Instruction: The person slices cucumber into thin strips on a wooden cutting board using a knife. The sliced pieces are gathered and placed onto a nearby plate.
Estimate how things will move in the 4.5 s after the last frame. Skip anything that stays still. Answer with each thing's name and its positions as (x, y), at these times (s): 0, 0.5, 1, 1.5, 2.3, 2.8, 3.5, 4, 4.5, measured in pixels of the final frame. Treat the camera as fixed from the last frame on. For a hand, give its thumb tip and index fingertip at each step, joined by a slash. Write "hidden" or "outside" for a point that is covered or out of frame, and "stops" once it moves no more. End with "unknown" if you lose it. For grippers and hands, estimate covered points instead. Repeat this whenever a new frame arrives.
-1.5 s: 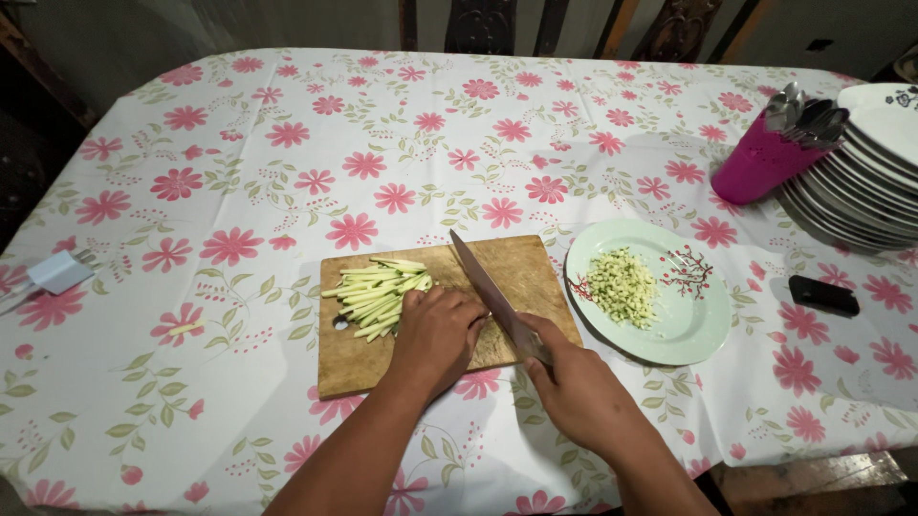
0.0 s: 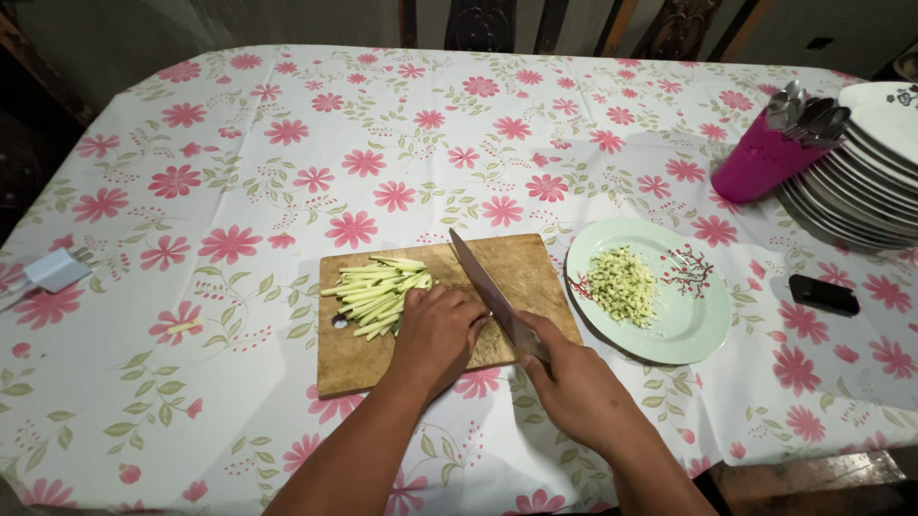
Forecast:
large kitchen knife: (489, 292) (479, 279) (491, 288) (486, 290) (489, 290) (482, 287) (488, 291) (485, 292) (476, 279)
right hand: (525, 357)/(522, 312) (513, 346)/(509, 303) (528, 355)/(526, 310) (520, 356)/(515, 305) (528, 358)/(523, 309) (517, 355)/(510, 305) (528, 357)/(520, 308) (525, 361)/(516, 309) (510, 346)/(506, 300)

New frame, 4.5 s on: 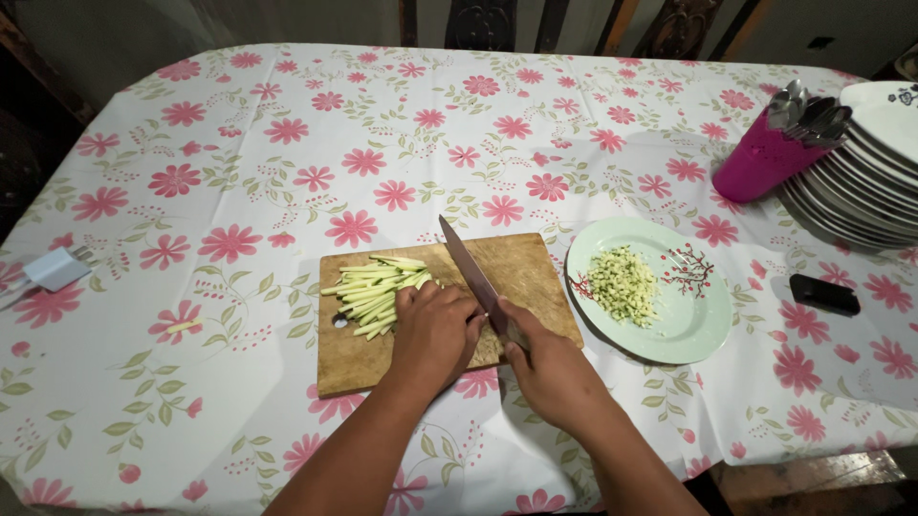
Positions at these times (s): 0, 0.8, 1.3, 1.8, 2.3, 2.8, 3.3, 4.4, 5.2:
large kitchen knife: (475, 278) (482, 290) (478, 278) (484, 290) (477, 283) (482, 288) (483, 292) (490, 298) (496, 293)
left hand: (480, 320)/(477, 316) (482, 320)/(479, 312) (482, 324)/(478, 316) (480, 319)/(476, 314) (481, 320)/(478, 315) (482, 321)/(479, 315) (481, 316)/(477, 313) (480, 321)/(469, 319) (455, 320)/(446, 302)
right hand: (509, 346)/(505, 299) (520, 360)/(513, 312) (510, 350)/(507, 302) (521, 360)/(515, 307) (511, 353)/(508, 308) (518, 355)/(513, 307) (517, 357)/(511, 307) (524, 355)/(519, 307) (534, 355)/(530, 308)

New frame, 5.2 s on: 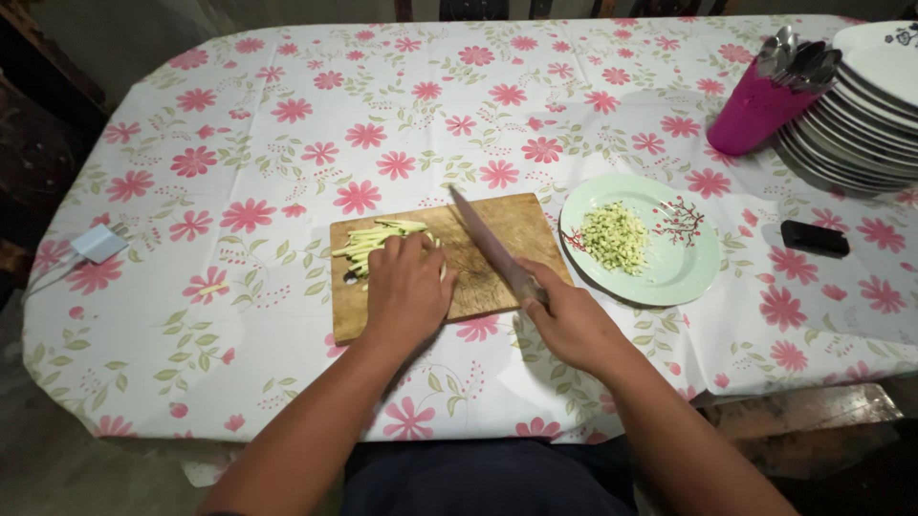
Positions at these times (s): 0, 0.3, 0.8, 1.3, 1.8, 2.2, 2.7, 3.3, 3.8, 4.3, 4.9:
large kitchen knife: (492, 248) (511, 241) (508, 243) (511, 249) (511, 252) (498, 256) (498, 256) (497, 251) (494, 243) (497, 253) (486, 241)
small bunch of cucumber strips: (443, 272) (446, 258) (461, 265) (476, 272) (490, 278) (493, 276) (494, 278) (494, 274) (494, 275) hidden hidden
left hand: (455, 274)/(446, 258) (456, 267)/(442, 252) (455, 267)/(462, 257) (471, 274)/(473, 269) (488, 285)/(485, 279) (490, 282)/(491, 275) (491, 283)/(492, 277) (491, 281)/(492, 269) stops
right hand: (529, 304)/(525, 261) (540, 284)/(539, 249) (545, 294)/(543, 260) (544, 295)/(543, 261) (541, 307)/(537, 264) (534, 313)/(529, 270) (532, 314)/(527, 271) (530, 303)/(527, 264) (522, 296)/(521, 259) (532, 312)/(527, 267) (518, 297)/(516, 259)

